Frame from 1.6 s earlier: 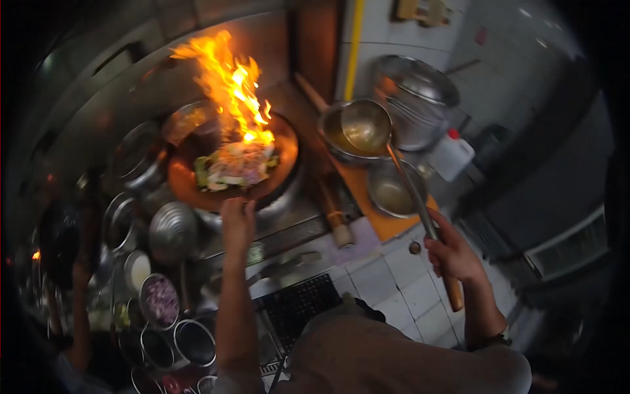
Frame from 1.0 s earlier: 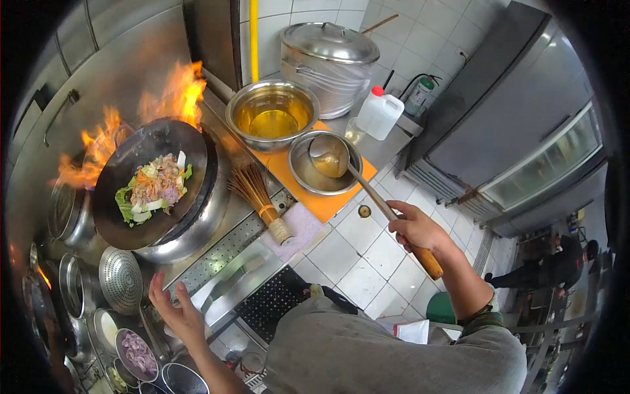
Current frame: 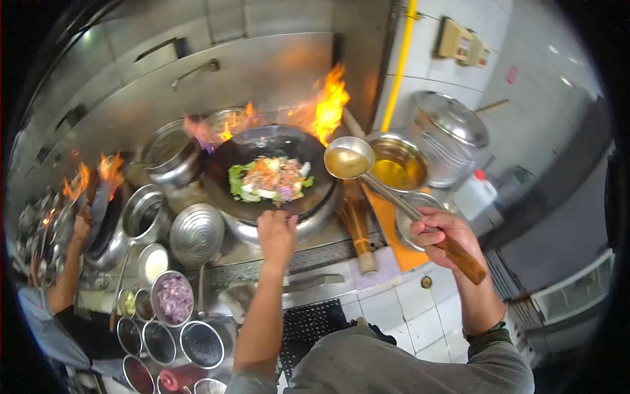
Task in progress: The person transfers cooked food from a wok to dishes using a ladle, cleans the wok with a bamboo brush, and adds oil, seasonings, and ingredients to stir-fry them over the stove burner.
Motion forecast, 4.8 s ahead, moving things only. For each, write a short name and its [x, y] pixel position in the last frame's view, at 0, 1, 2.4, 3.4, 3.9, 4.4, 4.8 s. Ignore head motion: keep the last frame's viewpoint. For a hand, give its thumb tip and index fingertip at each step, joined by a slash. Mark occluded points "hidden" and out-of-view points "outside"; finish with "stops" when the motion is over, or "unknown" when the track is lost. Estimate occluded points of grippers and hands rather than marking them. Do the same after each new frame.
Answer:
long steel ladle with wooden handle: [394, 198] [349, 154] [184, 360] [170, 333] [289, 187] [268, 178] [140, 308]
small metal sauce spoon: hidden hidden [125, 359] [125, 359] [133, 359] [139, 359] [143, 358]
left hand: [294, 221]/[285, 216] [299, 219]/[290, 219] outside [156, 392]/[152, 388] [140, 357]/[140, 360] [126, 354]/[126, 358] [142, 363]/[147, 361]
right hand: [430, 217]/[416, 208] [375, 181]/[365, 164] [218, 374]/[203, 354] [219, 351]/[202, 334] [314, 219]/[306, 200] [318, 222]/[300, 194] [175, 322]/[164, 304]

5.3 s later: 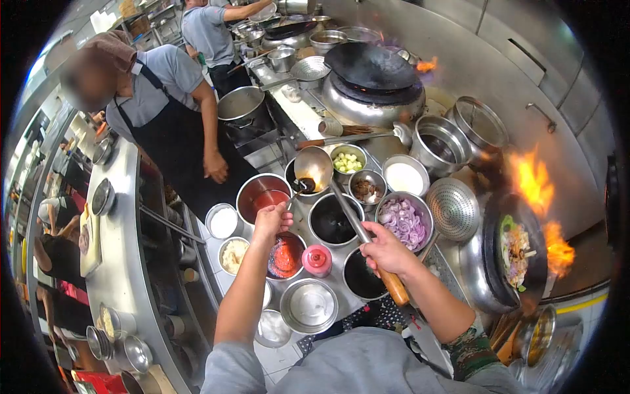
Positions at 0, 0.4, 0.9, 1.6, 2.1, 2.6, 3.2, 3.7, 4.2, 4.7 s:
long steel ladle with wooden handle: [348, 214] [453, 225] [538, 290] [549, 294] [495, 267] [341, 285] [313, 290] [304, 296] [291, 321] [305, 330]
small metal seasoning spoon: [257, 307] [257, 307] [257, 307] [257, 307] [254, 305] [225, 286] [225, 268] [229, 269] [204, 284] [243, 298]
left hand: [284, 203]/[288, 210] [275, 217]/[276, 219] [514, 310]/[520, 296] [437, 328]/[442, 313] [256, 329]/[264, 325] [209, 280]/[209, 280] [213, 267]/[215, 269] [211, 270]/[214, 273] [192, 294]/[195, 296] [226, 302]/[228, 304]
right hand: [364, 248]/[361, 226] [470, 293]/[466, 265] [524, 325]/[533, 307] [535, 328]/[546, 311] [494, 339]/[508, 305] [369, 372]/[382, 327] [336, 372]/[348, 330] [333, 375]/[340, 336] [328, 382]/[328, 347] [339, 388]/[338, 355]

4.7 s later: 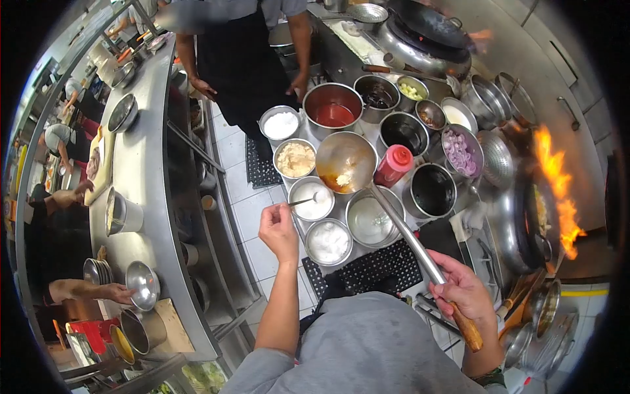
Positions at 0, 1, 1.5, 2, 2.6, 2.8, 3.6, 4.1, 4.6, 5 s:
long steel ladle with wooden handle: [399, 223] [443, 266] [442, 275] [558, 266] [553, 259] [556, 260] [567, 277] [565, 279] [559, 260] [548, 249]
red squeeze bottle: [394, 165] [394, 165] [394, 165] [394, 165] [415, 162] [490, 163] [547, 196] [543, 197] [547, 195] [460, 161]
small metal seasoning spoon: [304, 201] [326, 244] [315, 211] [318, 223] stops
left hand: [283, 204]/[284, 208] [303, 249]/[303, 251] [298, 232]/[296, 232] [398, 191]/[365, 159] [422, 165]/[408, 134] [493, 176]/[490, 131] [553, 218]/[555, 207] [552, 217]/[552, 208] [557, 193]/[555, 172] [469, 156]/[457, 129]
right hand: [437, 291]/[429, 254] [475, 318]/[466, 288] [481, 321]/[467, 293] [548, 293]/[554, 275] [546, 277]/[545, 274] [552, 274]/[553, 275] [553, 308]/[555, 296] [554, 307]/[556, 295] [545, 293]/[554, 279] [549, 303]/[546, 281]

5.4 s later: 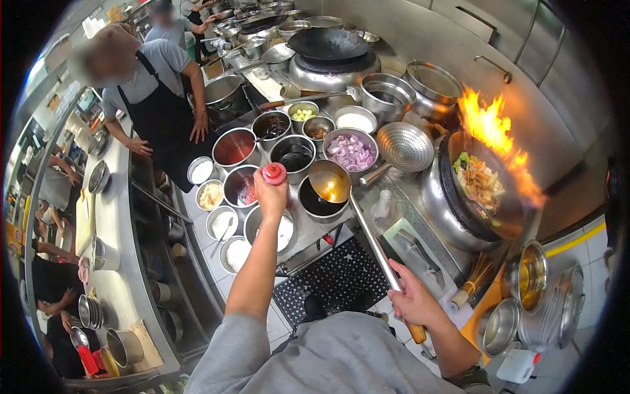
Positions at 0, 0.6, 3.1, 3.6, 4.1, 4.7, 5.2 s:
long steel ladle with wooden handle: [431, 219] [363, 232] hidden [524, 157] [513, 207] [531, 237] [501, 229]
dark wok with stir-fry: [482, 184] [482, 184] [482, 184] [482, 184] [486, 183] [498, 184] [510, 186]
left hand: [286, 177]/[262, 167] [255, 202]/[232, 180] unknown

